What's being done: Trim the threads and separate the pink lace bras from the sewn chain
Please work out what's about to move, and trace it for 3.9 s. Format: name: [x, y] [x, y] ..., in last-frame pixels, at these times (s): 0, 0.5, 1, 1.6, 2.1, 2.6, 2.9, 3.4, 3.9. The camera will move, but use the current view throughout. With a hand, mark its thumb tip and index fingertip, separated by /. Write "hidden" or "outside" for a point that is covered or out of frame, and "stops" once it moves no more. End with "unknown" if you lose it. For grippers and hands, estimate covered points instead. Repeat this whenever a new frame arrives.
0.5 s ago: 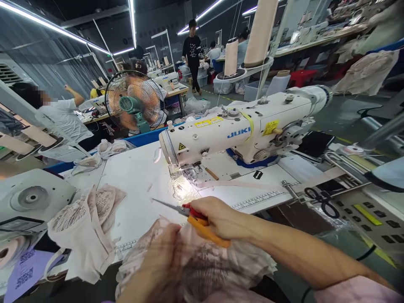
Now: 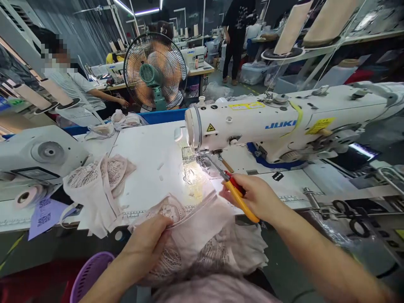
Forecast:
red and orange handled scissors: [230, 183] [215, 206] [199, 230] [223, 218] [239, 205] [235, 197] [234, 195] [245, 204] [234, 204]
pink lace bra: [180, 236] [178, 247] [182, 254] [181, 247] [199, 240] [200, 240] [202, 244] stops
left hand: [168, 229]/[175, 228] [177, 232]/[183, 231] [181, 236]/[188, 240] [156, 217]/[157, 210] [199, 208]/[196, 192] [216, 215]/[215, 207] [215, 214]/[208, 220] [212, 213]/[204, 218] [216, 212]/[212, 215]

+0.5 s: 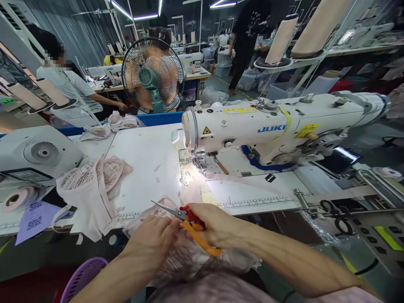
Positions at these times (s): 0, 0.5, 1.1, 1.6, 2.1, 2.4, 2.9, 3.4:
red and orange handled scissors: [211, 206] [195, 230] [218, 218] [233, 205] [229, 197] [228, 195] [239, 204] [228, 204]
pink lace bra: [174, 248] [179, 254] [177, 248] [195, 239] [196, 240] [198, 244] stops
left hand: [173, 233]/[180, 232] [177, 237]/[184, 241] [152, 218]/[154, 211] [195, 209]/[192, 193] [212, 215]/[210, 208] [211, 214]/[204, 220] [208, 213]/[200, 218] [212, 212]/[208, 216]

